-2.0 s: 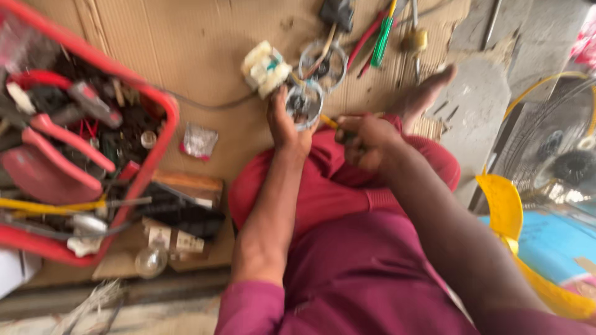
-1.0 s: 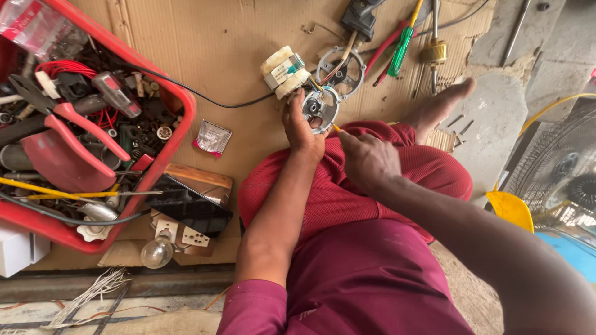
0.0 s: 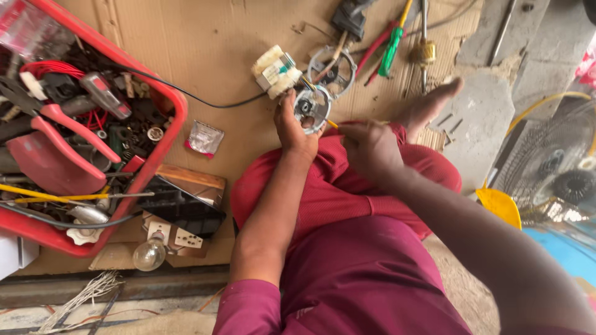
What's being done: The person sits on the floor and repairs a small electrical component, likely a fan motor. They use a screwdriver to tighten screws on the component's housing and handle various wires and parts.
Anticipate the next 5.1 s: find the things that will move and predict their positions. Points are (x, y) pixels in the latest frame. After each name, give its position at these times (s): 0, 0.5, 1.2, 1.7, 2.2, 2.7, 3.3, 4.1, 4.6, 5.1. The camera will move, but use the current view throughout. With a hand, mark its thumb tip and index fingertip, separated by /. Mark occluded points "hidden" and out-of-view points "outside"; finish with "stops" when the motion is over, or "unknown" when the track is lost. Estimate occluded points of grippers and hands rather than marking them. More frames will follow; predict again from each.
small green-handled screwdriver with yellow shaft: (344, 132) (348, 135) (341, 130) (342, 129) (346, 127) (332, 132) (343, 134) (331, 118) (318, 115) (325, 116)
right hand: (346, 137)/(341, 128) (352, 129)/(347, 122) (336, 141)/(333, 134) (340, 130)/(333, 120) (345, 122)/(338, 117) (329, 138)/(327, 131) (344, 135)/(344, 131) (329, 122)/(327, 110) (314, 121)/(303, 115) (304, 126)/(298, 128)

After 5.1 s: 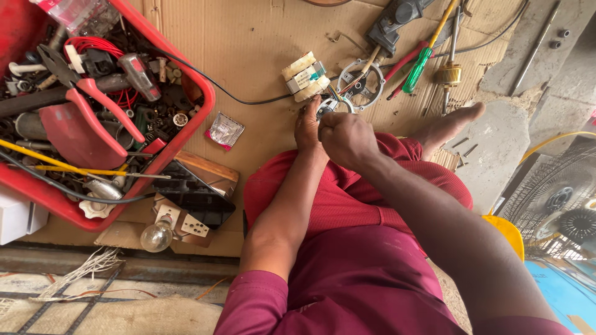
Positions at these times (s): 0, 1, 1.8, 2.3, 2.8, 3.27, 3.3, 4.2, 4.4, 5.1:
small green-handled screwdriver with yellow shaft: (350, 121) (363, 124) (339, 129) (339, 127) (337, 127) (362, 130) (364, 131) (345, 137) stops
left hand: (315, 98)/(314, 94) (312, 93)/(323, 92) (314, 97)/(323, 96) (315, 94)/(329, 98) (315, 93)/(323, 96) (325, 92)/(339, 94) (328, 92)/(341, 95) (329, 101)/(310, 96) (326, 103)/(309, 99) (325, 104)/(307, 100)
right hand: (328, 128)/(321, 129) (370, 123)/(362, 124) (324, 138)/(320, 141) (321, 138)/(319, 138) (317, 138)/(315, 134) (368, 134)/(367, 114) (372, 135)/(370, 117) (346, 145)/(339, 128) (343, 144)/(337, 125) (345, 147)/(345, 125)

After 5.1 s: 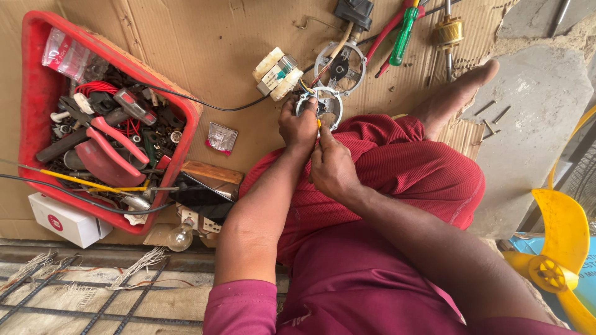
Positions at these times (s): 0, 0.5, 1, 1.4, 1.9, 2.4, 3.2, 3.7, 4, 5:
small green-handled screwdriver with yellow shaft: (320, 133) (317, 135) (337, 127) (360, 126) (352, 127) (342, 127) (325, 138) (320, 133) (346, 133) (377, 117)
left hand: (313, 99)/(299, 97) (311, 98)/(302, 96) (313, 103)/(309, 96) (319, 101)/(317, 93) (319, 97)/(311, 94) (324, 98)/(313, 95) (324, 100)/(307, 100) (321, 98)/(310, 92) (322, 104)/(311, 95) (273, 100)/(320, 106)
right hand: (319, 147)/(324, 122) (317, 154)/(322, 129) (335, 146)/(333, 131) (366, 141)/(358, 130) (355, 138)/(348, 131) (341, 135)/(333, 129) (320, 142)/(328, 128) (317, 142)/(326, 127) (344, 153)/(338, 144) (380, 128)/(377, 115)

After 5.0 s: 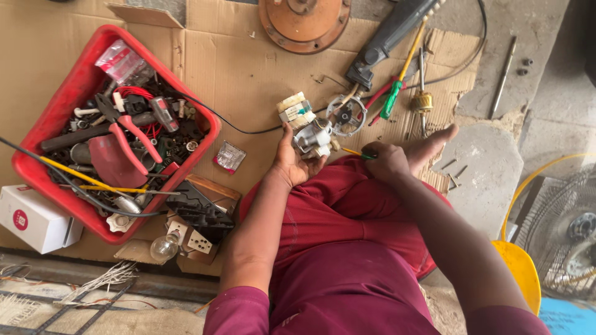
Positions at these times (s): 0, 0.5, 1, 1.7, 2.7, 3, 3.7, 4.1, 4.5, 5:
silver motor housing with white gearbox: (315, 140) (317, 141) (312, 145) (320, 147) (334, 137) (334, 137) (337, 137) (337, 143) (326, 141) (333, 141)
motor stator with cream-wrapped coils: (296, 111) (296, 111) (295, 117) (296, 131) (307, 150) (306, 149) (309, 147) (304, 150) (298, 149) (306, 153)
left hand: (282, 123)/(320, 135) (294, 116)/(282, 121) (308, 101)/(274, 107) (300, 129)/(282, 113) (301, 135)/(303, 134) (301, 135)/(303, 134) (303, 137)/(303, 134) (299, 138)/(300, 137) (293, 143)/(293, 137) (306, 152)/(303, 141)
right hand: (368, 159)/(365, 150) (368, 149)/(370, 140) (338, 132)/(324, 138) (338, 126)/(316, 133) (347, 128)/(334, 121) (347, 128)/(334, 122) (350, 127)/(337, 119) (347, 130)/(341, 121) (339, 134)/(337, 125) (349, 132)/(346, 122)

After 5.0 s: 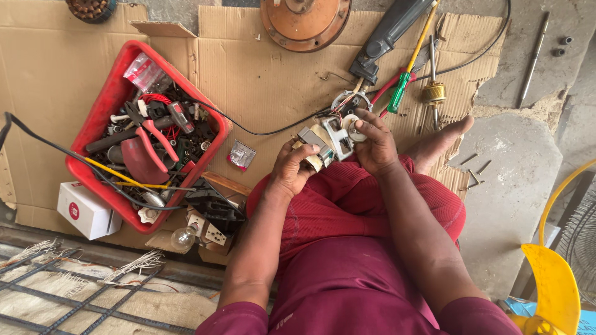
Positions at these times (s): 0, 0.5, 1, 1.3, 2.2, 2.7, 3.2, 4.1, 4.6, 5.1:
silver motor housing with white gearbox: (343, 135) (348, 130) (352, 124) (352, 122) (350, 116) (351, 118) (355, 120) (355, 120) (355, 119) (361, 125)
motor stator with cream-wrapped coils: (314, 149) (325, 146) (338, 142) (336, 145) (331, 140) (333, 141) (343, 145) (342, 146) (342, 145) (351, 152)
left hand: (313, 148)/(312, 136) (332, 159)/(312, 130) (347, 156)/(322, 124) (331, 148)/(327, 132) (310, 125)/(333, 131) (308, 128)/(350, 144) (317, 135)/(365, 159) (319, 133)/(353, 142) (318, 130)/(356, 142) (328, 137)/(355, 140)
right hand: (360, 124)/(358, 113) (367, 116)/(356, 110) (374, 108)/(358, 105) (378, 105)/(361, 102) (376, 107)/(362, 102) (381, 105)/(369, 97) (388, 102)/(362, 97) (382, 103)/(365, 102) (377, 108)/(365, 106) (393, 105)/(372, 101)

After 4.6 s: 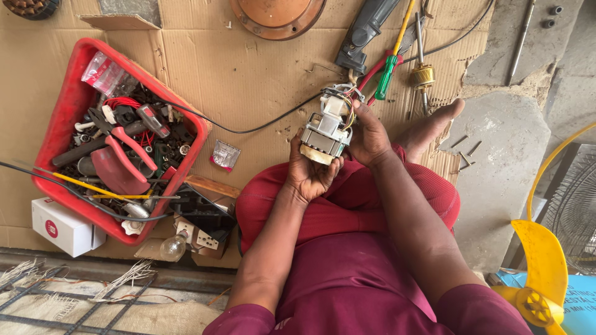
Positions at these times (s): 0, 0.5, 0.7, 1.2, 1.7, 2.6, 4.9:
silver motor housing with white gearbox: (334, 114) (342, 120) (344, 118) (348, 119) (340, 109) (338, 101) (276, 102)
motor stator with cream-wrapped coils: (322, 142) (332, 149) (336, 149) (338, 150) (331, 132) (329, 126) (248, 104)
round silver motor end cover: (341, 95) (341, 95) (341, 95) (341, 95) (341, 95) (341, 95) (321, 122)
left hand: (297, 128)/(337, 138) (307, 135)/(335, 135) (314, 139)/(337, 138) (316, 142)/(338, 139) (312, 116)/(344, 124) (315, 131)/(331, 103) (329, 136)/(326, 121)
right hand: (357, 103)/(344, 100) (372, 100)/(351, 96) (363, 110)/(351, 95) (356, 116)/(351, 98) (353, 97)/(345, 90) (348, 87)/(319, 110) (407, 118)/(420, 115)

